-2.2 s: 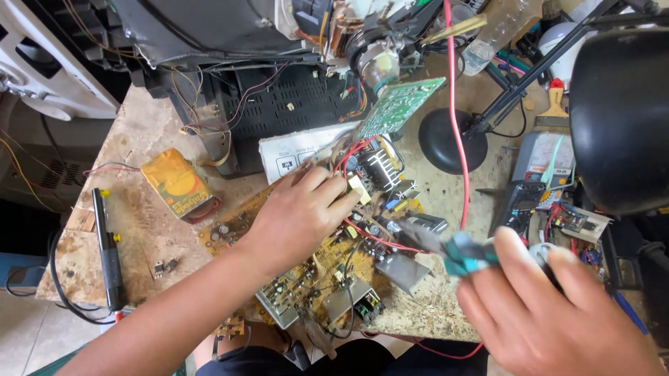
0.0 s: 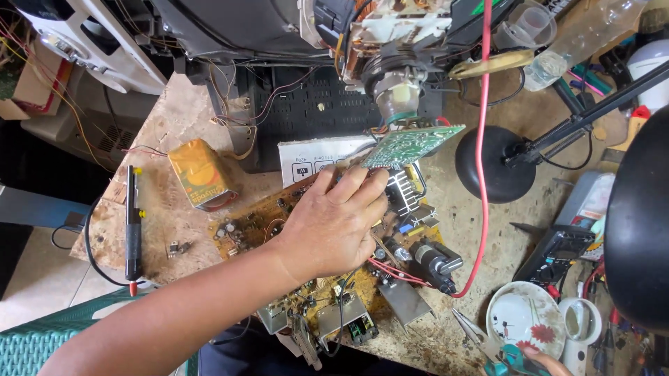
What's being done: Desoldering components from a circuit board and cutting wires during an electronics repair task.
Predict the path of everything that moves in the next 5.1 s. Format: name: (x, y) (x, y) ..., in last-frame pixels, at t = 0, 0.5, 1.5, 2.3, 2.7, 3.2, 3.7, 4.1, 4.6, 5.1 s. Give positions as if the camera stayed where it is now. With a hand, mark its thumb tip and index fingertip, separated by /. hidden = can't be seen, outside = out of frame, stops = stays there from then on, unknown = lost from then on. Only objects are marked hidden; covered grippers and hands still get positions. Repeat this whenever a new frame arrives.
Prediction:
green-handled needle-nose pliers: (502, 356) (424, 225) hidden (482, 327) (535, 266) (622, 339) outside outside outside outside
left hand: (364, 230)/(374, 201) (359, 233)/(388, 199) (358, 227)/(361, 210) (365, 253)/(391, 216) outside outside (502, 309)/(495, 311) (485, 312)/(490, 315) (488, 314)/(490, 314) (504, 316)/(500, 312)
right hand: outside/(572, 366) (447, 266)/(463, 263) (407, 218)/(407, 212) outside (541, 290)/(555, 296) (621, 368)/outside outside outside outside outside

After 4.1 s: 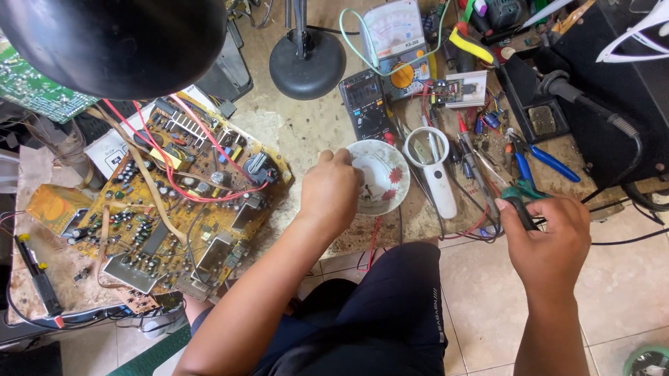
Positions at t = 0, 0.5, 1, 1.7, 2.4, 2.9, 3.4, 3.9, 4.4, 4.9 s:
green-handled needle-nose pliers: (510, 192) (519, 173) (505, 162) stops
white magnifying glass: (432, 165) (432, 165) (432, 165) (438, 163) (471, 166) (380, 207) (375, 217) (373, 226) (405, 242) (383, 149)
small black transistor: hidden hidden hidden hidden (355, 169) (351, 171) (346, 172) (341, 173) (339, 206) (302, 213)
left hand: (341, 189)/(351, 189) (354, 190)/(360, 189) (361, 183)/(363, 183) (366, 178)/(364, 175) (348, 171)/(350, 166) (349, 177)/(346, 161) (346, 172)/(344, 164) (341, 175)/(332, 174) (335, 214)/(321, 217) (302, 219)/(274, 224)
right hand: (503, 202)/(528, 215) (507, 180)/(530, 194) (483, 171)/(505, 169) (438, 188)/(451, 166) (459, 205)/(482, 179) (399, 239)/(406, 210) (386, 250)/(400, 221) (384, 262)/(402, 232) (393, 295)/(418, 239) (313, 206)/(341, 199)

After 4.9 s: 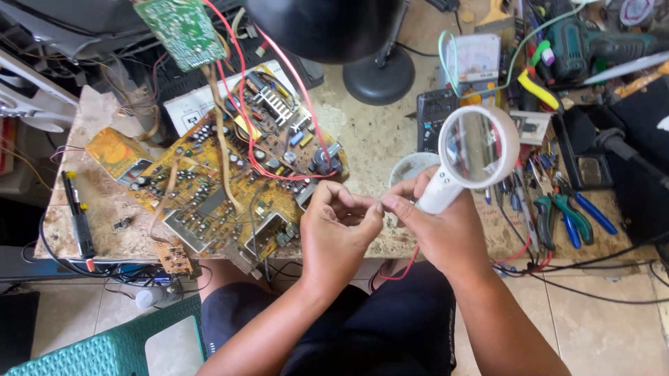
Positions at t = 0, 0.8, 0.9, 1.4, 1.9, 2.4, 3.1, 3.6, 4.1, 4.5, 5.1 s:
white magnifying glass: (468, 160) (398, 155) (371, 182) (388, 242) (392, 245) (401, 263) (402, 267) (395, 264) (410, 278) (534, 183) (519, 191)
small black transistor: (380, 203) (323, 160) (322, 158) (318, 153) (317, 152) (316, 153) (315, 156) (315, 158) (321, 157) (372, 214) hidden
left hand: (380, 208)/(353, 207) (320, 170)/(297, 171) (320, 168)/(291, 168) (316, 163)/(289, 162) (316, 164)/(290, 162) (315, 168)/(288, 164) (318, 168)/(290, 168) (320, 170)/(292, 170) (323, 170)/(300, 170) (370, 219)/(365, 215) (371, 218)/(378, 212)
right hand: (392, 198)/(422, 197) (402, 193)/(407, 172) (384, 216)/(400, 185) (398, 260)/(420, 221) (399, 263)/(424, 224) (408, 285)/(432, 237) (407, 286)/(429, 244) (396, 276)/(419, 241) (412, 301)/(429, 247) (515, 216)/(539, 201) (507, 213)/(516, 207)

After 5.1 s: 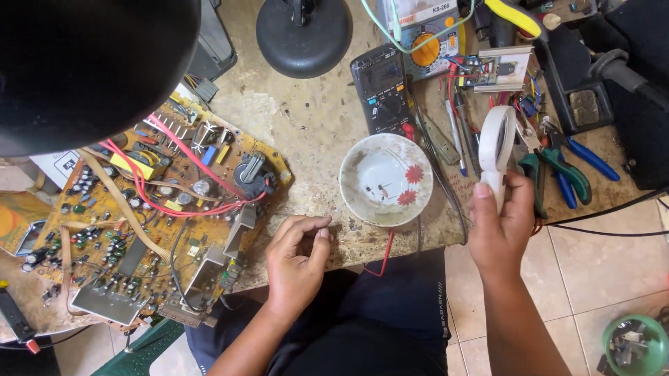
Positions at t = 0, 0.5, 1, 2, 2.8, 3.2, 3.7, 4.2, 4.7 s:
white magnifying glass: (495, 157) (480, 156) (480, 153) (472, 152) (454, 160) (492, 174) (499, 179) (501, 184) (504, 190)
left hand: (322, 230)/(328, 221) (321, 229)/(325, 219) (322, 230)/(323, 219) (325, 232)/(326, 227) (379, 200)/(387, 198) (374, 172)/(389, 164) (362, 183)/(363, 179) (363, 173)/(371, 178) (363, 166)/(375, 162)
right hand: (482, 189)/(493, 176) (465, 184)/(485, 174) (463, 185)/(484, 172) (458, 189)/(457, 171) (440, 194)/(459, 172) (472, 201)/(489, 184) (481, 206)/(497, 190) (483, 213)/(498, 198) (488, 218)/(503, 204)

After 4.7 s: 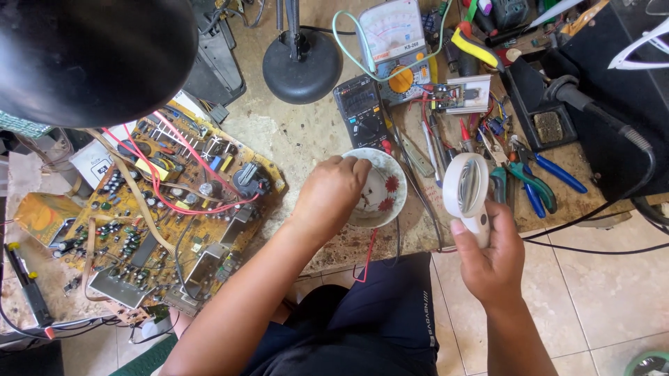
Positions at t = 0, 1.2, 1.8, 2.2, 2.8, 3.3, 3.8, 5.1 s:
white magnifying glass: (468, 196) (359, 235) (350, 246) (336, 250) (339, 248) (278, 345) outside (431, 182)
small black transistor: hidden hidden hidden hidden hidden (253, 267) (235, 273) (307, 271)
left hand: (347, 178)/(358, 174) (328, 283)/(310, 256) (308, 286)/(288, 258) (299, 286)/(276, 258) (307, 285)/(287, 255) (249, 278)/(224, 260) (234, 283)/(204, 271) (312, 281)/(298, 274)
right hand: (455, 222)/(469, 210) (340, 272)/(353, 249) (316, 271)/(323, 263) (303, 278)/(312, 269) (303, 277)/(314, 268) outside/(300, 338) outside/(327, 367) (518, 178)/(531, 177)

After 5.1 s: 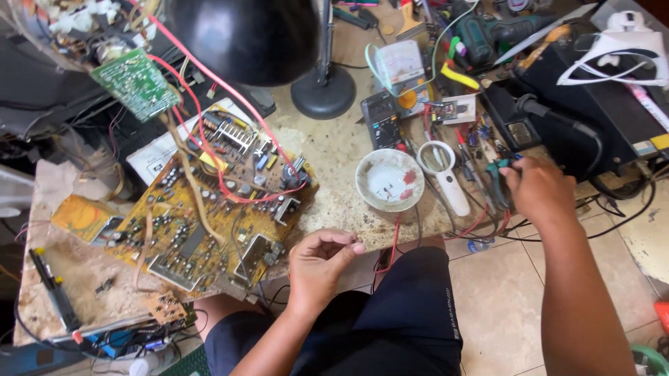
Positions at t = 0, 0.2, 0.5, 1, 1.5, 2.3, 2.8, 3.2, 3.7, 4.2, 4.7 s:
green-handled needle-nose pliers: (499, 165) (512, 160) (507, 186) (395, 269) (387, 276) (377, 271) (372, 273) (369, 277) (385, 269) (399, 257) (401, 258)
small black transistor: (356, 239) (351, 241) (350, 245) (353, 251) (348, 243) (337, 239) (337, 239) (336, 241) (336, 245) (339, 248) (342, 250)
left hand: (361, 248)/(349, 242) (353, 250)/(335, 247) (351, 254)/(332, 258) (354, 260)/(339, 270) (353, 254)/(338, 260) (334, 249)/(321, 244) (335, 249)/(320, 246) (334, 253)/(322, 244) (326, 251)/(330, 246) (332, 251)/(338, 245) (336, 252)/(340, 247)
right hand: (507, 167)/(515, 169) (525, 169)/(537, 159) (532, 187)/(524, 203) (407, 277)/(384, 273) (397, 288)/(378, 288) (382, 286)/(372, 273) (377, 288)/(370, 275) (374, 291)/(370, 293) (392, 289)/(406, 287) (395, 274)/(429, 277) (398, 275)/(430, 277)

